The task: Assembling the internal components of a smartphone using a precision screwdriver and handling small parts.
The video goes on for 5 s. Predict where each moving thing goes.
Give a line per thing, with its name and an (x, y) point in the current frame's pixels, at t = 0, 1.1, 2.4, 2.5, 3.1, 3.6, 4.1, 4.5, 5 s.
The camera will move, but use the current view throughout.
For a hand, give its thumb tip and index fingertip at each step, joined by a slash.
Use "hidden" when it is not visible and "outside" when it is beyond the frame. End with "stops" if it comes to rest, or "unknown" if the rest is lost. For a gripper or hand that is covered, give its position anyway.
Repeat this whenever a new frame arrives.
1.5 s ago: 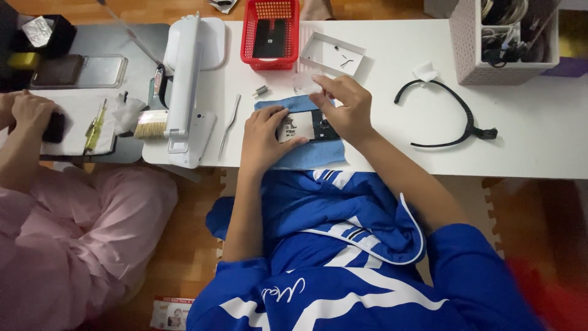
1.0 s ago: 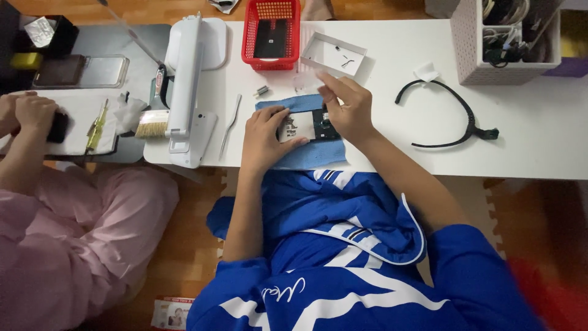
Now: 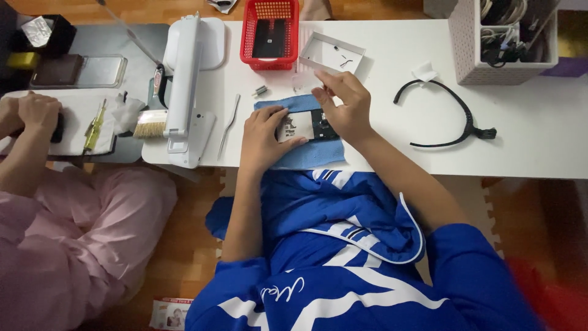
red precision screwdriver: (324, 94) (326, 90) (328, 90) (329, 89) (339, 84) (333, 86) (335, 86) (339, 85) (340, 86)
left hand: (305, 142)/(288, 112) (305, 142)/(287, 111) (306, 142)/(288, 112) (306, 142)/(288, 112) (307, 142)/(289, 112) (316, 124)/(310, 114) (305, 116)/(305, 115) (295, 90)/(289, 94) (306, 134)/(289, 115)
right hand: (317, 85)/(316, 70) (319, 83)/(318, 63) (321, 84)/(324, 62) (325, 80)/(329, 57) (337, 73)/(340, 53) (332, 78)/(335, 59) (337, 75)/(341, 56) (341, 72)/(345, 52) (337, 73)/(338, 57)

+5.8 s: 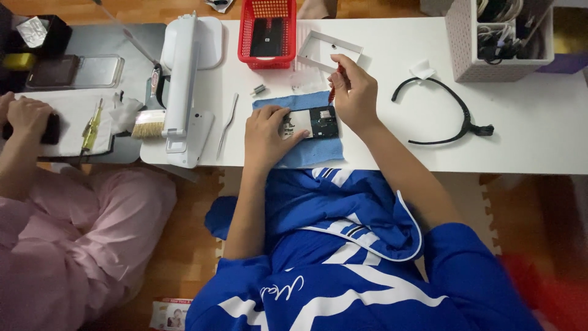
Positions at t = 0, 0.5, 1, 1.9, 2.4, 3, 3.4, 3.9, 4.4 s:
right hand: (332, 71)/(332, 57) (329, 74)/(328, 58) (327, 73)/(317, 67) (329, 72)/(322, 58) stops

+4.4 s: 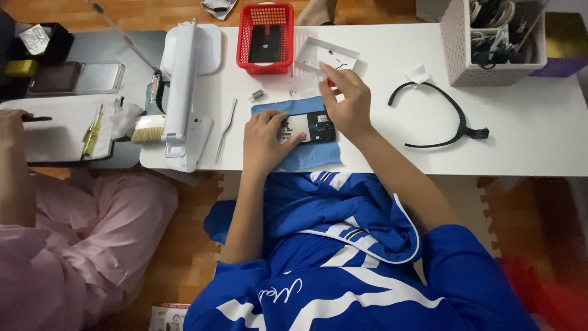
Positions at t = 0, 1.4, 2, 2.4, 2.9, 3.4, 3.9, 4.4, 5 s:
left hand: (304, 136)/(286, 116) (304, 135)/(288, 114) (304, 136)/(287, 114) (304, 136)/(287, 116) (305, 135)/(288, 115) (319, 129)/(307, 118) (316, 118)/(314, 117) (293, 95)/(295, 93) (314, 135)/(302, 115)
right hand: (322, 79)/(321, 60) (323, 82)/(321, 65) (328, 79)/(326, 60) (330, 78)/(327, 60) (329, 79)/(330, 59) (331, 77)/(335, 58) (329, 79)/(334, 59) (336, 73)/(342, 54) (331, 80)/(331, 66)

